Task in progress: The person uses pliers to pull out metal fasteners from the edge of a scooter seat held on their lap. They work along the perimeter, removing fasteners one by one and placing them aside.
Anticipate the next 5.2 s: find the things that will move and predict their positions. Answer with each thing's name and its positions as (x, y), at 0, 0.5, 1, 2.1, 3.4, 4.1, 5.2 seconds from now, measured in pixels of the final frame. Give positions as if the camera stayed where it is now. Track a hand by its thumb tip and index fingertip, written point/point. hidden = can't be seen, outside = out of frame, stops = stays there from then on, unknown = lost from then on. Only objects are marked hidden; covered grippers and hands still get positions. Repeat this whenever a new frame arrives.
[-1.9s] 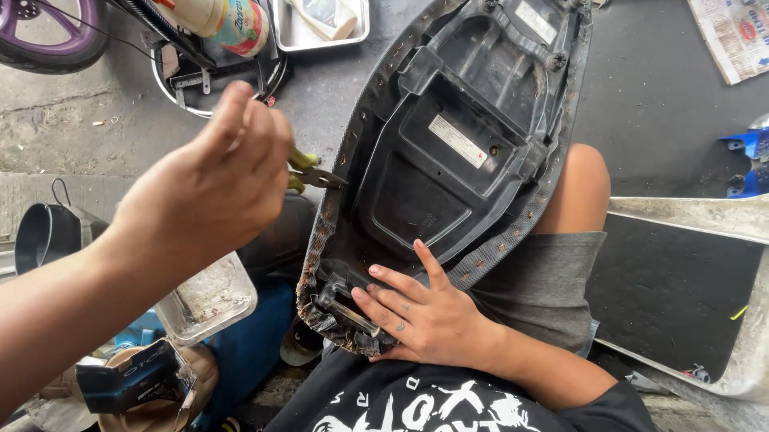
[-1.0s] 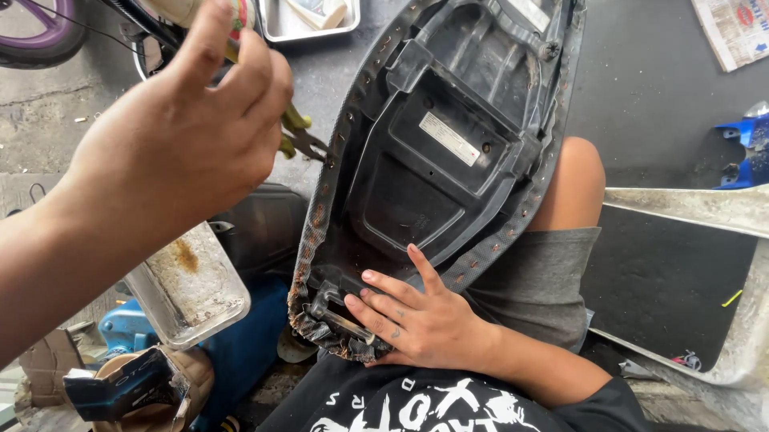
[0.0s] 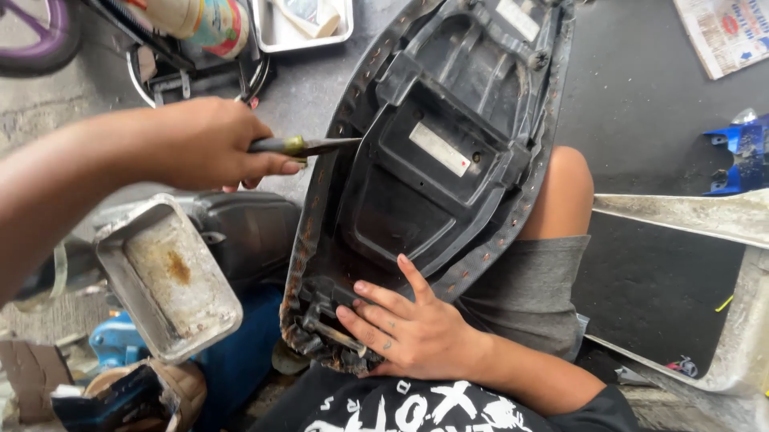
black scooter seat: (433, 154) (430, 154) (435, 159) (468, 185) (476, 170) (497, 171) (490, 172)
green-handled needle-nose pliers: (294, 146) (307, 105) (315, 155) (358, 190) (381, 332) (397, 304) (380, 282)
left hand: (296, 168)/(246, 181) (245, 103)/(250, 74) (272, 160)/(260, 140) (380, 215)/(377, 220) (359, 361)/(380, 382) (388, 322)/(376, 344) (391, 304)/(364, 300)
right hand: (356, 378)/(342, 309) (352, 380)/(339, 312) (353, 384)/(341, 309) outside/(492, 364) (537, 341)/(499, 284) (538, 315)/(502, 278) (535, 319)/(500, 279)

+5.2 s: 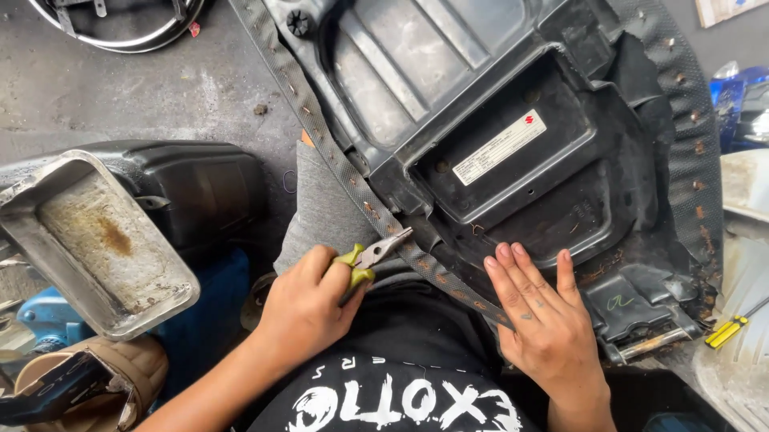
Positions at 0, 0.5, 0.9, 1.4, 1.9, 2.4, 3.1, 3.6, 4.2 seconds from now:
green-handled needle-nose pliers: (358, 262) (346, 287) (348, 287) (357, 284) (356, 280) (358, 262) (324, 250) (328, 244) (334, 248)
left hand: (370, 285)/(340, 282) (330, 306)/(356, 334) (324, 305)/(329, 333) (359, 294)/(341, 322) (354, 312)/(364, 330) (362, 287)/(345, 297) (309, 276)/(322, 294) (317, 270)/(331, 288) (335, 259)/(311, 260)

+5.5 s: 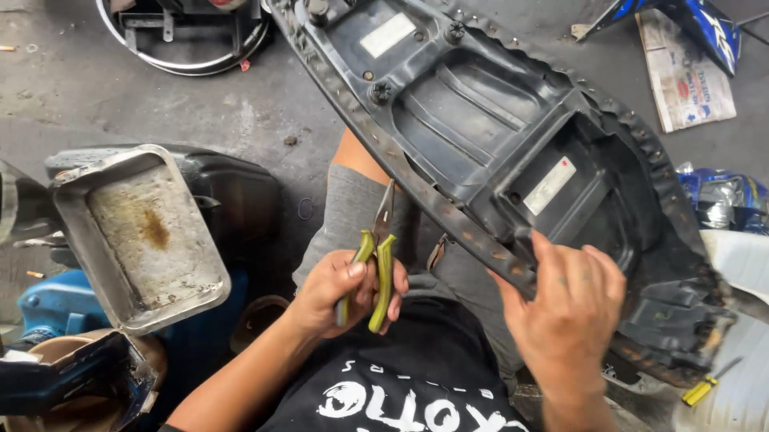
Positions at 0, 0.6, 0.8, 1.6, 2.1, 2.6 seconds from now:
black scooter seat: (511, 156) (497, 146) stops
green-handled needle-nose pliers: (376, 246) (390, 286) (389, 285) (384, 260) (367, 255) (397, 245)
left hand: (364, 269)/(363, 300) (383, 310)/(392, 332) (376, 314)/(392, 332) (377, 296)/(393, 304) (361, 291)/(385, 294) (388, 291)/(405, 278)
right hand: (493, 265)/(534, 239) (513, 272)/(533, 241) (510, 273)/(530, 245) (508, 269)/(527, 255) (512, 269)/(524, 256) (485, 262)/(525, 257)

